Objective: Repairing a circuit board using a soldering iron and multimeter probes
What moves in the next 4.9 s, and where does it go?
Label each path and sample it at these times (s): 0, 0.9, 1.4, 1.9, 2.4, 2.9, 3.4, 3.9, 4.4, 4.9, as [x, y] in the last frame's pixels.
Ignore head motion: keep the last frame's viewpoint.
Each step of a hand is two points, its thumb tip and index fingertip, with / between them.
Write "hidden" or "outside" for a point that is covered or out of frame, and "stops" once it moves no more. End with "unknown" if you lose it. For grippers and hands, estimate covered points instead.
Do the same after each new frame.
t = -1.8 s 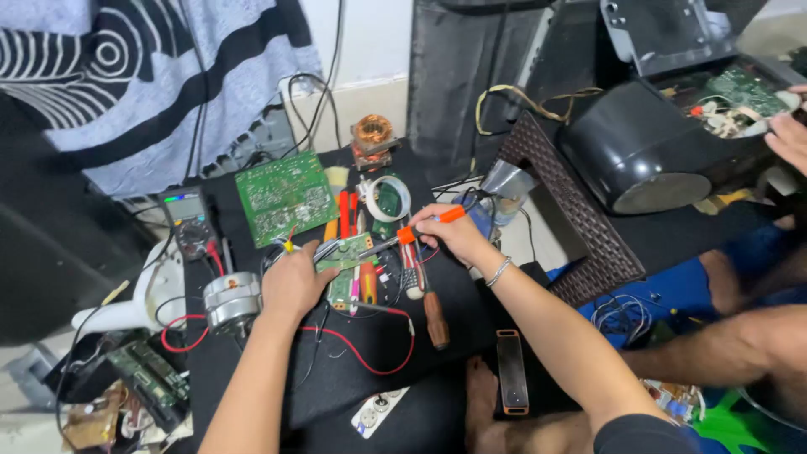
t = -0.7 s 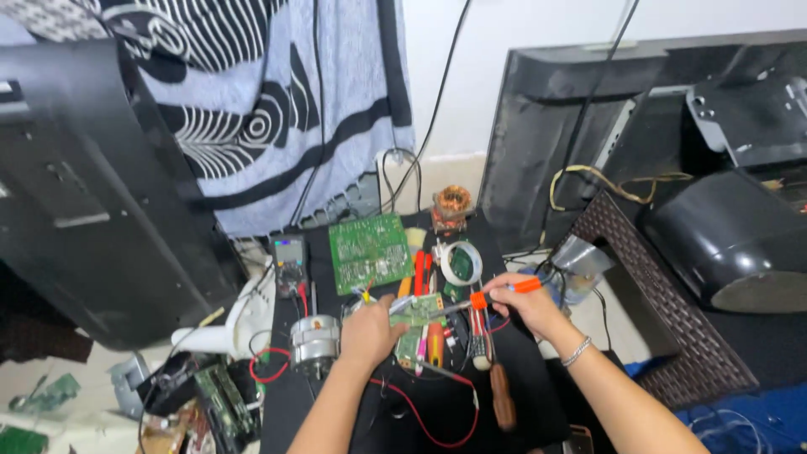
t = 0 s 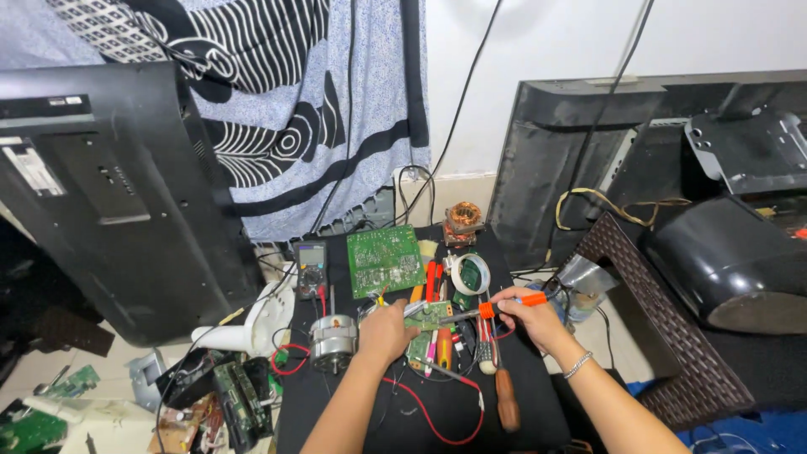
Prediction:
left hand: [417, 332]/[404, 306] [417, 329]/[406, 301] [417, 328]/[406, 301] [420, 329]/[401, 297] [417, 320]/[408, 319] [419, 335]/[410, 327] [418, 332]/[412, 324] [421, 333]/[412, 325] [415, 327]/[399, 302] [417, 326]/[398, 300]

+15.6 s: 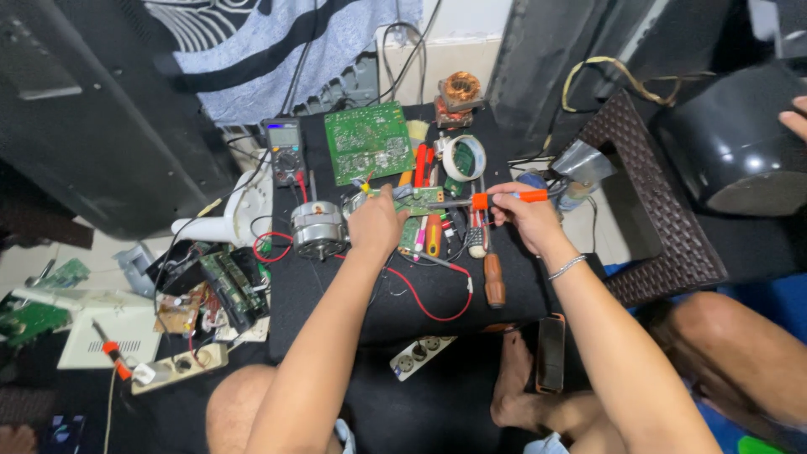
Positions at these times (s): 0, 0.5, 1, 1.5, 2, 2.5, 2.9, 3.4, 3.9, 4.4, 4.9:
left hand: [407, 215]/[387, 190] [406, 215]/[386, 190] [408, 214]/[386, 189] [407, 214]/[386, 189] [407, 214]/[387, 190] [407, 213]/[387, 189] [406, 215]/[384, 188] [415, 226]/[404, 219] stops

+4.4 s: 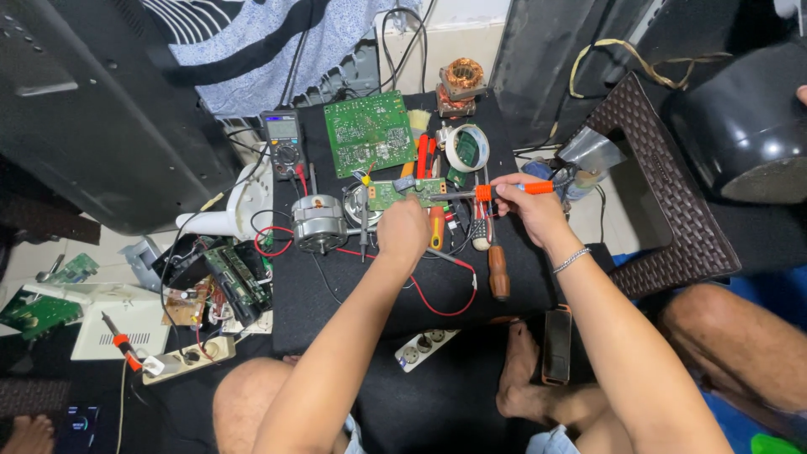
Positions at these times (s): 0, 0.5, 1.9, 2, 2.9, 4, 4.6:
orange-handled soldering iron: [484, 193] [484, 193] [485, 191] [490, 188] [530, 213] hidden hidden
left hand: [422, 214]/[412, 213] [420, 213]/[413, 214] [408, 196]/[392, 191] [406, 196]/[390, 189] [389, 201]/[366, 205] [392, 176]/[373, 160] [411, 208]/[405, 159]
right hand: [496, 187]/[493, 180] [496, 188]/[493, 181] [497, 185]/[494, 178] [503, 181]/[499, 175] [542, 218]/[539, 223] [526, 398]/[527, 368] [566, 365]/[577, 371]

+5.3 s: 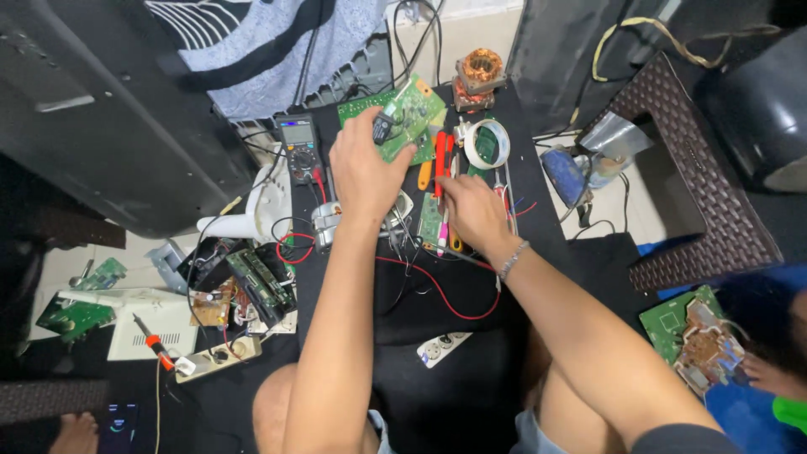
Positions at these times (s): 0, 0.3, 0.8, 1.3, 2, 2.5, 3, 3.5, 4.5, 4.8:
small narrow green circuit board: [406, 116] [385, 145] [396, 144] [405, 151] [398, 159] [405, 157] [416, 147] [418, 151] [405, 152] [403, 151]
red-handled cutting pliers: [444, 161] [443, 159] [456, 151] [445, 170] [442, 174] [453, 176] [459, 170] [458, 181] [440, 184] [441, 185]
left hand: [410, 153]/[379, 110] [395, 181]/[361, 149] [408, 178]/[372, 149] [415, 184]/[383, 151] [405, 190]/[376, 161] [417, 186]/[385, 159] [423, 180]/[392, 150] [426, 182]/[397, 151] [418, 180]/[385, 153] [416, 180]/[382, 153]
right hand: [445, 194]/[437, 184] [431, 198]/[432, 190] [462, 173]/[454, 150] [441, 176]/[443, 163] [439, 180]/[444, 169] [449, 181]/[455, 170] [455, 173]/[457, 166] [454, 186]/[456, 176] [439, 189]/[432, 171] [439, 190]/[432, 170]

